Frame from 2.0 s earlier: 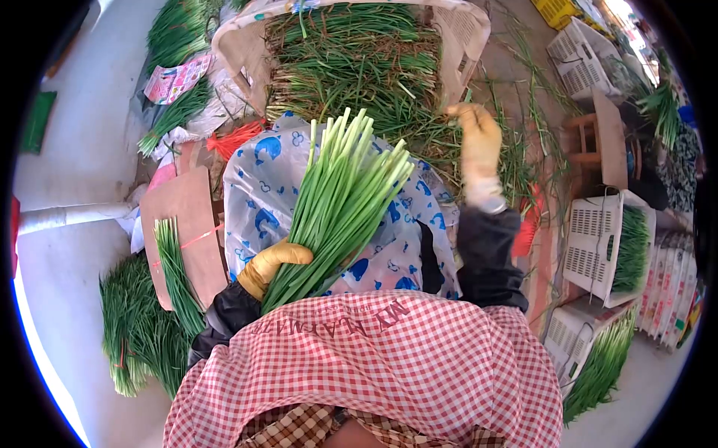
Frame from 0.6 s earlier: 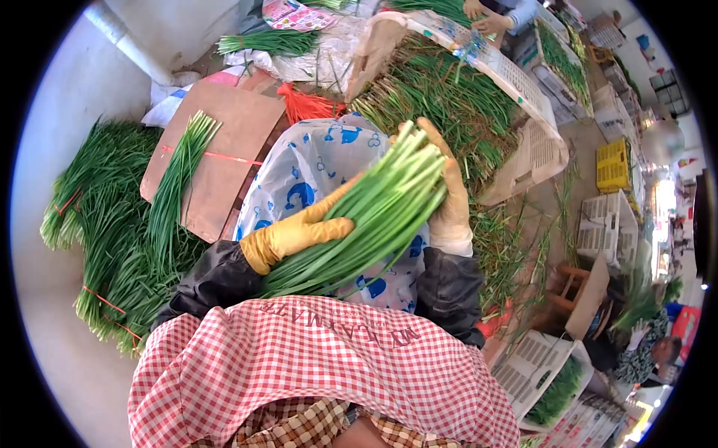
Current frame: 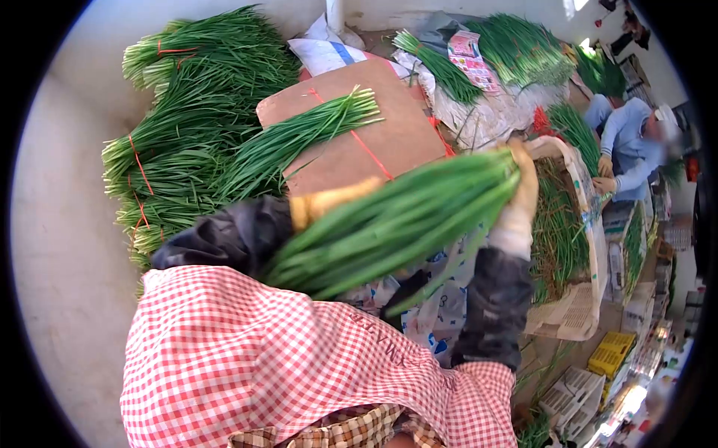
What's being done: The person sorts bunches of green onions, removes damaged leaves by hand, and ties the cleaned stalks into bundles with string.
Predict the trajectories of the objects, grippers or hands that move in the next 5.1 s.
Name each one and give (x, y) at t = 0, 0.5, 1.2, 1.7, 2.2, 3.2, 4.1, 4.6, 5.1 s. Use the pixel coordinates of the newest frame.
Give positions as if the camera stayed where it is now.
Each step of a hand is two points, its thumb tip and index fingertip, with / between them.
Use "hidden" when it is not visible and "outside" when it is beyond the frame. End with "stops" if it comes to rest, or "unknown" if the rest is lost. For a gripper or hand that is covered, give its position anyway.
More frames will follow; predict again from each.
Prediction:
bunch of cleaned green onions: (398, 222) (296, 147) (311, 135) (318, 138) (303, 137) (305, 134) (312, 137) (306, 117) (322, 131)
red tying string: (361, 143) (361, 143) (361, 143) (368, 151) (315, 100) (339, 92) (343, 92) (345, 97) (337, 126)
left hand: (375, 181)/(410, 208) (224, 149)/(224, 153) (336, 144)/(327, 93) (331, 137)/(323, 97) (328, 135)/(324, 110) (338, 92)/(331, 93) (338, 89)/(337, 92) (339, 87)/(339, 82) (374, 100)/(371, 89)
right hand: (517, 149)/(505, 149) (384, 87)/(384, 87) (391, 83)/(389, 86) (384, 171)/(380, 167) (320, 102)/(324, 97) (341, 95)/(345, 85) (340, 95)/(343, 87) (342, 97)/(344, 91) (333, 132)/(333, 139)

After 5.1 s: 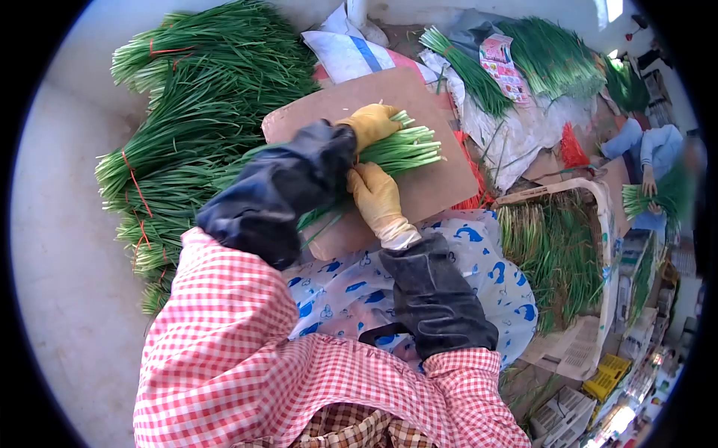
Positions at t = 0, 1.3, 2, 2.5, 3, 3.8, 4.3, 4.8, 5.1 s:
bunch of cleaned green onions: (337, 166) (324, 168) (430, 88) (394, 152) (396, 152) (416, 145) (371, 190) (196, 258) (203, 305)
red tying string: (356, 160) hidden hidden (361, 161) (359, 164) (368, 184) (302, 222) (164, 289) hidden
left hand: (401, 130)/(398, 112) (366, 182)/(361, 156) (360, 108)/(385, 115) (340, 145)/(343, 131) (320, 171)/(315, 165) (362, 186)/(357, 117) (338, 195)/(329, 164) (153, 287)/(136, 267) (212, 339)/(208, 325)
right hand: (350, 173)/(350, 178) (312, 152)/(322, 138) (412, 124)/(407, 115) (394, 171)/(386, 179) (401, 176)/(389, 186) (366, 204)/(366, 203) (311, 218)/(321, 243) (512, 278)/(505, 258) (573, 354)/(568, 344)

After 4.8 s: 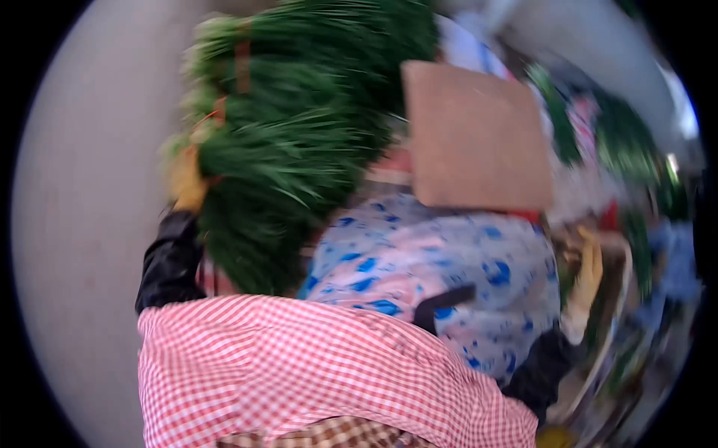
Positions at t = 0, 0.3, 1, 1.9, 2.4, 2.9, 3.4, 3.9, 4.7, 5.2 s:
bunch of cleaned green onions: (269, 157) (257, 208) hidden hidden hidden hidden hidden hidden hidden hidden
red tying string: hidden hidden hidden hidden (563, 137) (491, 148) (512, 167) stops
bunch of untrimmed green onions: hidden hidden hidden hidden hidden hidden (543, 279) (527, 267) (528, 269) (561, 290)
left hand: (202, 172)/(195, 142) (252, 248)/(251, 233) (550, 193)/(546, 191) (525, 238)/(520, 231) (534, 114)/(528, 112) (498, 122)/(485, 118) (553, 233)/(548, 233) (530, 213)/(533, 231) (537, 225)/(538, 239) (585, 281)/(576, 282)
right hand: (589, 243)/(582, 230) (593, 350)/(589, 343) (485, 368)/(483, 365) (449, 376)/(450, 372) (460, 358)/(462, 353) (466, 372)/(460, 373) (547, 244)/(549, 242) (531, 240)/(541, 237) (525, 247)/(538, 243) (561, 278)/(575, 274)

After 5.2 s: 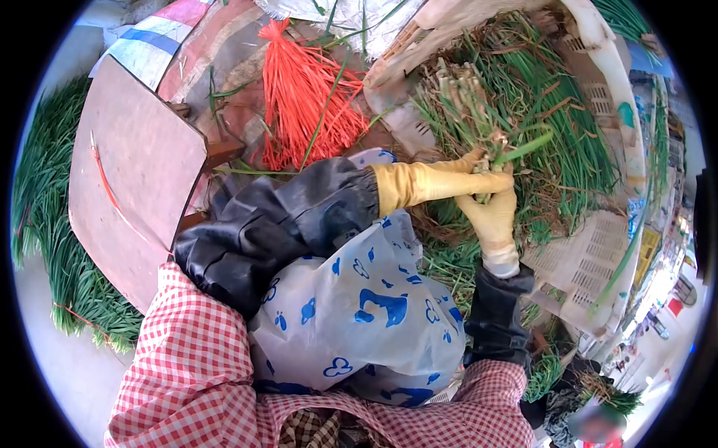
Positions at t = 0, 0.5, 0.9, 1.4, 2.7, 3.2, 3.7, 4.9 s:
bunch of untrimmed green onions: (485, 179) (481, 160) (490, 257) (525, 406) (468, 368) (473, 350) (460, 348) (442, 366)
left hand: (504, 181)/(497, 167) (455, 153)/(458, 135) (435, 164)/(462, 148) (537, 286)/(533, 263) (498, 384)/(496, 385) (503, 354)/(503, 350) (500, 345)/(496, 349) (471, 376)/(477, 371)
right hand: (454, 188)/(485, 152) (462, 181)/(474, 158) (479, 280)/(498, 253) outside/(580, 445) (566, 332)/(559, 317) (528, 408)/(509, 378) (432, 398)/(442, 374) (411, 378)/(447, 377)

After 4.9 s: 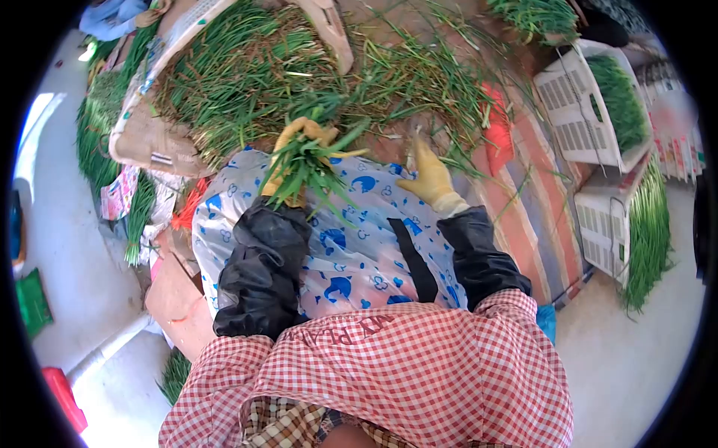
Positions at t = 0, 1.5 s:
bunch of untrimmed green onions: (305, 159) (370, 54)
left hand: (299, 132)/(309, 120) (380, 121)/(327, 72)
right hand: (400, 181)/(416, 135) (346, 50)/(352, 46)

